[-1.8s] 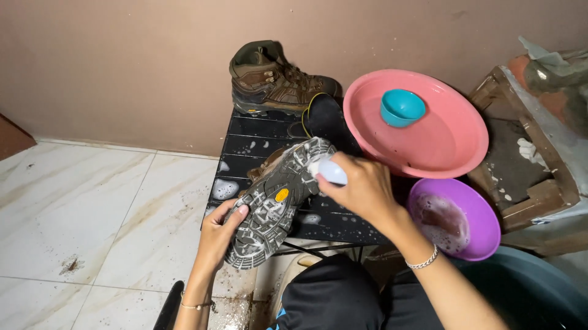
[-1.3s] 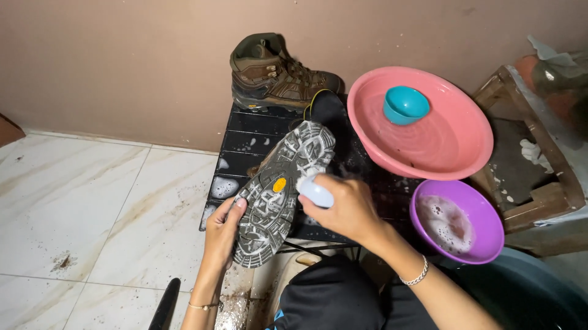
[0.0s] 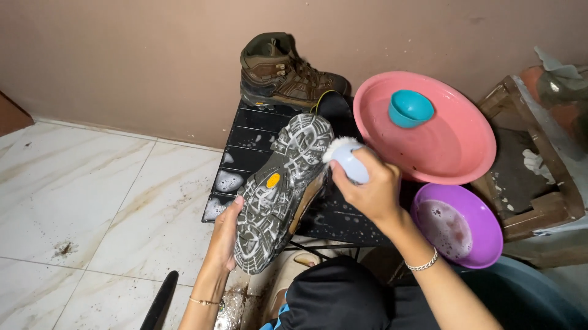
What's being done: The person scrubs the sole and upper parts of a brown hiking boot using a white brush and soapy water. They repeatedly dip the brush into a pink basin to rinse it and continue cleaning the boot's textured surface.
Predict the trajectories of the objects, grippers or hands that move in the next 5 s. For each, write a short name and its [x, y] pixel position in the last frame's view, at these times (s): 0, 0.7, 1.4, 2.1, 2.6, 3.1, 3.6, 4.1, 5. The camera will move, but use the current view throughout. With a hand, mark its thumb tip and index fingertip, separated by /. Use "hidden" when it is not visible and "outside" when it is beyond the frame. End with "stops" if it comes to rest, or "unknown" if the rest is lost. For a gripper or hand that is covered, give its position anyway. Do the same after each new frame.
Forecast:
brown hiking boot: [280, 190] [292, 192] [296, 198] [297, 198] [296, 198] [290, 198] [292, 197] [295, 196] [299, 195]
white scrub brush: [346, 159] [348, 174] [362, 177] [375, 170] [374, 172] [443, 210] [348, 196] [352, 202] [345, 189]
left hand: [242, 196]/[248, 199] [254, 204]/[264, 200] [255, 208]/[264, 202] [258, 208]/[264, 200] [258, 207]/[258, 198] [249, 195]/[247, 182] [264, 207]/[279, 176] [294, 227]/[296, 168] [300, 227]/[298, 172]
right hand: [335, 162]/[347, 160] [323, 178]/[339, 181] [347, 184]/[356, 182] [363, 173]/[372, 171] [363, 176]/[374, 179] [425, 212]/[440, 206] [333, 200]/[347, 192] [332, 211]/[343, 206] [328, 196]/[340, 196]

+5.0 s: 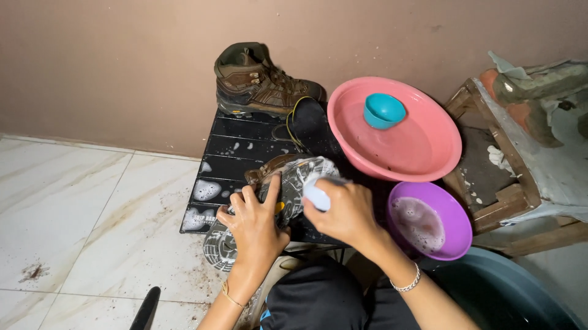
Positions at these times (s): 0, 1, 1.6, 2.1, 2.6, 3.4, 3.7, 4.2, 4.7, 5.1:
brown hiking boot: [277, 200] [276, 198] [280, 197] [274, 197] [279, 198] [278, 199] [280, 196] [282, 193] [283, 183] [288, 183]
white scrub brush: [320, 192] [319, 201] [333, 182] [325, 196] [331, 171] [302, 202] [307, 196] [282, 216] [277, 234] [285, 218]
left hand: [281, 232]/[275, 177] [283, 231]/[273, 175] [283, 232]/[278, 177] [278, 231]/[268, 174] [286, 230]/[278, 176] [281, 226]/[286, 179] [289, 226]/[270, 175] [261, 257]/[244, 207] [267, 225]/[244, 184] [271, 232]/[251, 186]
right hand: [304, 199]/[316, 198] [305, 209]/[320, 212] [319, 183]/[335, 188] [317, 206]/[331, 208] [321, 171]/[335, 175] [289, 208]/[303, 207] [293, 198]/[309, 199] [267, 222]/[282, 219] [266, 243]/[284, 238] [274, 224]/[293, 224]

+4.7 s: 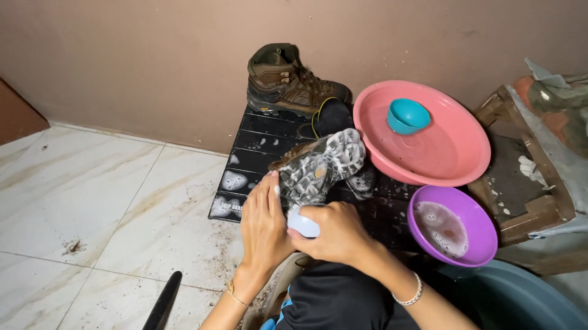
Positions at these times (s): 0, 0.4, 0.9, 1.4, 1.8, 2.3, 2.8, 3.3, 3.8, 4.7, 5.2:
brown hiking boot: [311, 174] [314, 176] [310, 167] [300, 157] [301, 161] [297, 166] [293, 170] [289, 173] [292, 180] [292, 189] [293, 189]
white scrub brush: [302, 222] [310, 207] [412, 179] [412, 171] [368, 146] [334, 173] [364, 146] [334, 174] [356, 169] [334, 205] [350, 180]
left hand: [292, 214]/[275, 173] [295, 221]/[280, 175] [291, 215]/[262, 160] [290, 197]/[249, 150] [288, 206]/[249, 160] [282, 213]/[248, 166] [271, 220]/[245, 177] [265, 225]/[238, 180] [274, 230]/[258, 188] [261, 238]/[266, 196] [262, 240]/[268, 199]
right hand: [291, 229]/[309, 227] [299, 213]/[317, 214] [394, 180]/[408, 183] [394, 176]/[409, 171] [356, 148]/[368, 148] [320, 178]/[326, 172] [352, 144]/[361, 148] [317, 181]/[334, 187] [346, 170]/[358, 174] [327, 213]/[349, 213] [341, 185]/[350, 187]

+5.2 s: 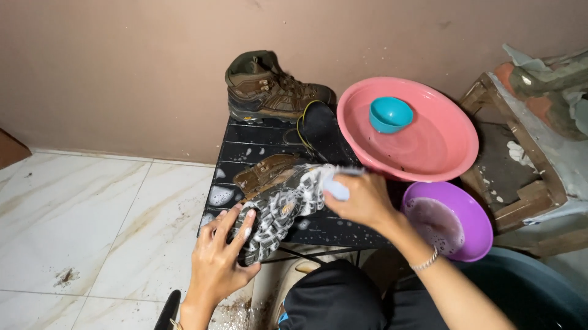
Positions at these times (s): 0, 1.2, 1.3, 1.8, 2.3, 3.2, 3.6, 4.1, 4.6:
white scrub brush: [336, 186] [329, 205] [341, 189] [336, 199] [428, 190] [335, 176] [341, 167] [329, 185] [345, 172]
left hand: [251, 257]/[252, 215] [252, 257]/[252, 220] [254, 257]/[253, 220] [256, 259]/[257, 222] [262, 258]/[242, 215] [267, 256]/[243, 213] [265, 258]/[240, 213] stops
right hand: [327, 193]/[337, 194] [319, 212]/[342, 215] [330, 194]/[345, 198] [328, 206]/[352, 209] [416, 196]/[428, 193] [322, 180]/[335, 177] [328, 166]/[344, 170] [317, 189]/[326, 188] [332, 174]/[344, 172]

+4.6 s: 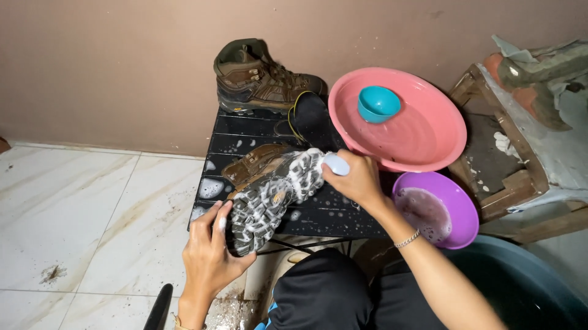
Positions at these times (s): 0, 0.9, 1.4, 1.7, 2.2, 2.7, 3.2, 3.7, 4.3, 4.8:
white scrub brush: [335, 164] [315, 189] [328, 170] [335, 161] [311, 186] [305, 176] [310, 199] [318, 196] [320, 173] [427, 207]
left hand: [252, 247]/[227, 204] [248, 248]/[219, 200] [251, 245]/[221, 199] [251, 243]/[222, 201] [248, 247]/[221, 202] [257, 244]/[228, 201] [265, 242]/[240, 200] [265, 240]/[238, 198] [259, 243]/[233, 203] [275, 231]/[236, 203]
right hand: [323, 166]/[335, 164] [305, 196]/[329, 196] [318, 175]/[332, 176] [326, 162]/[338, 162] [301, 194]/[311, 191] [294, 179]/[311, 181] [301, 205]/[313, 203] [309, 203]/[325, 204] [308, 175]/[319, 179] [407, 202]/[424, 195]

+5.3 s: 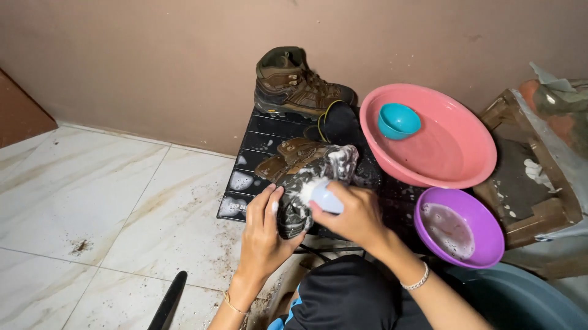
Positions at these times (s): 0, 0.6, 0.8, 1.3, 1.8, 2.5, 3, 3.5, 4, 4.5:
brown hiking boot: [306, 180] [298, 180] [295, 181] [302, 174] [301, 178] [286, 180] [292, 180] [276, 176] [285, 175] [296, 176]
white scrub brush: [323, 195] [336, 181] [354, 172] [312, 219] [340, 181] [336, 174] [351, 160] [415, 180] [405, 183] [330, 204]
left hand: [304, 225]/[280, 190] [295, 224]/[269, 194] [294, 221]/[271, 196] [280, 227]/[290, 226] [267, 230]/[282, 221] [259, 230]/[253, 218] [245, 241]/[250, 231] [266, 217]/[239, 194] [292, 218]/[269, 197] [283, 233]/[286, 216]
right hand: [314, 203]/[326, 193] [321, 184]/[333, 182] [342, 175]/[355, 176] [302, 229]/[314, 221] [329, 186]/[341, 180] [326, 176]/[341, 180] [341, 163]/[350, 167] [402, 176]/[416, 183] [390, 191]/[397, 176] [318, 213]/[333, 211]

